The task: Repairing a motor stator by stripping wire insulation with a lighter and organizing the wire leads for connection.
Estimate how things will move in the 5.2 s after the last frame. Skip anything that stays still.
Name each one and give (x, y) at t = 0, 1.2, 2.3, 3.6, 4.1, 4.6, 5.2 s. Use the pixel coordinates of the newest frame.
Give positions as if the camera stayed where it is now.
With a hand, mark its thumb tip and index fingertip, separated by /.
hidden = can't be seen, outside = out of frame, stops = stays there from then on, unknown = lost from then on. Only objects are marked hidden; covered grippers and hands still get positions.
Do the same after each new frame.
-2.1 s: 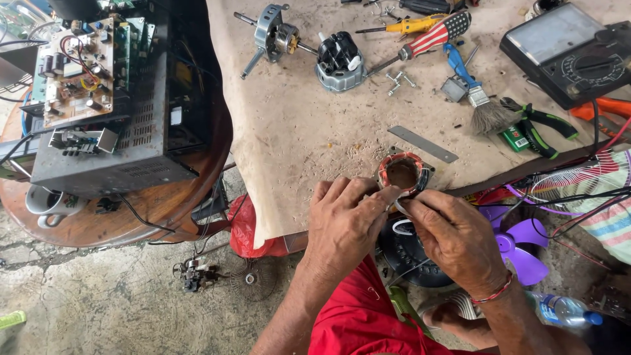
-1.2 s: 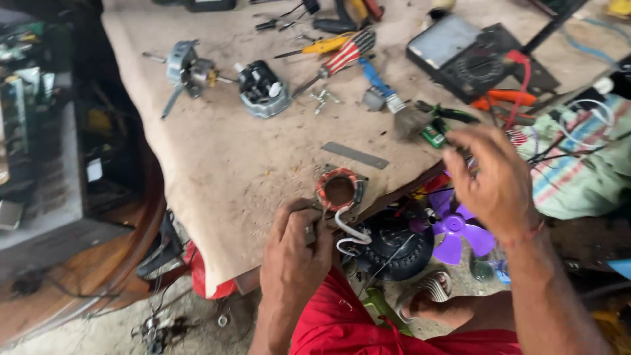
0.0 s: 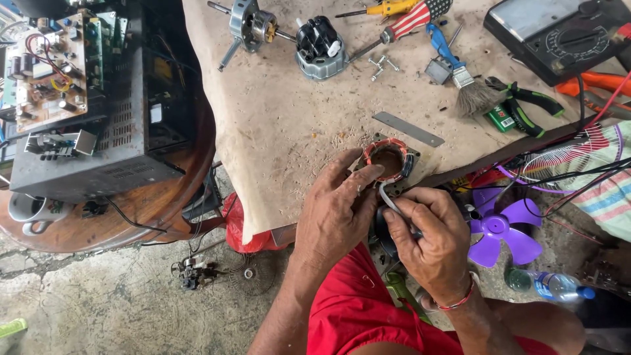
left hand: (376, 188)/(378, 168) (378, 185)/(381, 165) (361, 191)/(354, 167) (383, 210)/(378, 203) outside/(354, 335) unknown
right hand: (389, 210)/(393, 201) (395, 210)/(390, 201) (404, 204)/(402, 198) (376, 205)/(389, 187) (375, 189)/(387, 186) (388, 185)/(395, 178) (408, 199)/(417, 185)

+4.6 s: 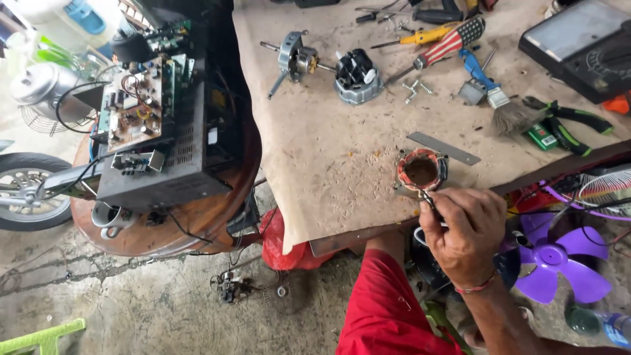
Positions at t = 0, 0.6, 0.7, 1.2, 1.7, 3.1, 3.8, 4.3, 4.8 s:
right hand: (423, 199)/(430, 192) (443, 213)/(453, 200) (443, 210)/(454, 199) (448, 203)/(456, 199) (458, 202)/(459, 192) (466, 227)/(471, 212) (458, 202)/(460, 195) (463, 239)/(457, 224) (415, 226)/(421, 208)

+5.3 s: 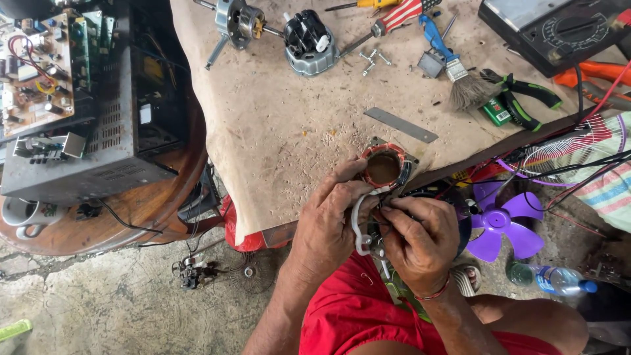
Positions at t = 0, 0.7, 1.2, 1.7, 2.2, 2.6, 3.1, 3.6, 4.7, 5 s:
right hand: (382, 215)/(383, 210) (387, 217)/(393, 215) (393, 217)/(399, 214) (404, 214)/(406, 216) (401, 218)/(404, 217) (394, 221)/(401, 220) (407, 219)/(411, 217) (414, 218)/(419, 213) (405, 198)/(406, 196) (407, 200)/(406, 199)

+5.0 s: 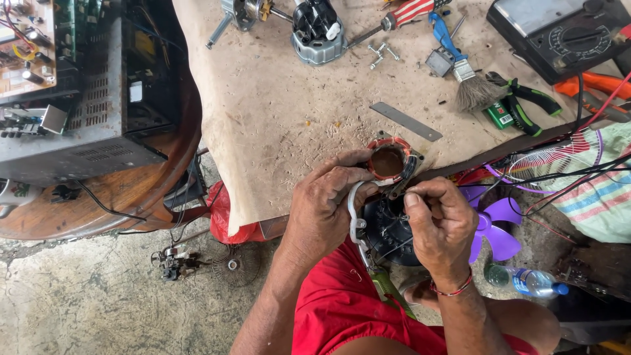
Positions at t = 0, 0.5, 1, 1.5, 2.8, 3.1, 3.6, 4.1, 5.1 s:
motor stator with copper windings and white lead cable: (388, 161) (388, 162) (388, 163) (375, 155) (375, 155) (374, 157) (373, 156) (366, 159) (384, 155)
left hand: (382, 182)/(377, 175) (383, 183)/(378, 176) (375, 180)/(377, 176) (357, 161)/(365, 144) (350, 160)/(360, 147) (351, 159)/(362, 148) (350, 161)/(359, 149) (352, 158)/(363, 154) (352, 194)/(399, 169)
right hand: (411, 196)/(410, 195) (407, 193)/(406, 191) (431, 184)/(428, 172) (402, 172)/(399, 158) (406, 174)/(386, 167) (405, 172)/(386, 168) (404, 178)/(391, 162) (388, 154)/(398, 167) (412, 180)/(407, 174)

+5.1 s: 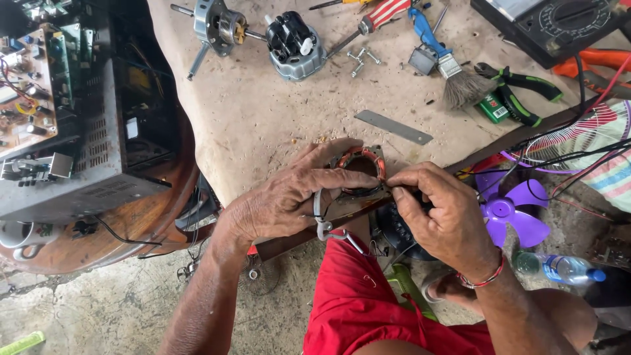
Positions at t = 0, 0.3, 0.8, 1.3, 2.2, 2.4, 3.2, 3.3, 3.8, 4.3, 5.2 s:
left hand: (311, 228)/(376, 183) (348, 214)/(375, 177) (345, 222)/(377, 181) (352, 226)/(384, 179) (354, 198)/(374, 187) (354, 200)/(374, 186) (341, 208)/(361, 186) (326, 204)/(354, 188) (349, 210)/(353, 179) (344, 207)/(342, 172) (336, 211)/(337, 168)
right hand: (397, 189)/(392, 183) (397, 189)/(392, 178) (397, 188)/(391, 180) (397, 188)/(390, 182) (397, 195)/(392, 183) (396, 195)/(392, 183) (397, 202)/(397, 189) (398, 203)/(397, 190) (384, 196)/(387, 184) (380, 196)/(384, 185) (386, 189)/(397, 197)

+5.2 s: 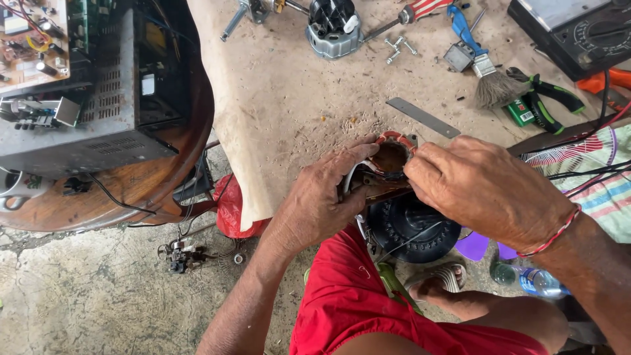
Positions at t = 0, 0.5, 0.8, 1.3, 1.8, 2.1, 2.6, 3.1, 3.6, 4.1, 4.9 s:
left hand: (367, 189)/(376, 145) (368, 187)/(378, 145) (368, 188)/(377, 143) (365, 298)/(374, 294) (386, 272)/(401, 253) (373, 260)/(382, 248) (385, 263)/(367, 257) (314, 272)/(305, 274) (271, 277)/(280, 262) (277, 283)/(290, 259) (250, 269)/(240, 248)
right hand: (418, 174)/(428, 183) (416, 177)/(426, 181) (460, 184)/(464, 171) (380, 268)/(389, 231) (426, 311)/(416, 299) (428, 318)/(419, 308) (419, 308)/(411, 302) (447, 301)/(438, 288) (439, 285)/(438, 277) (473, 280)/(478, 281) (361, 268)/(382, 266)

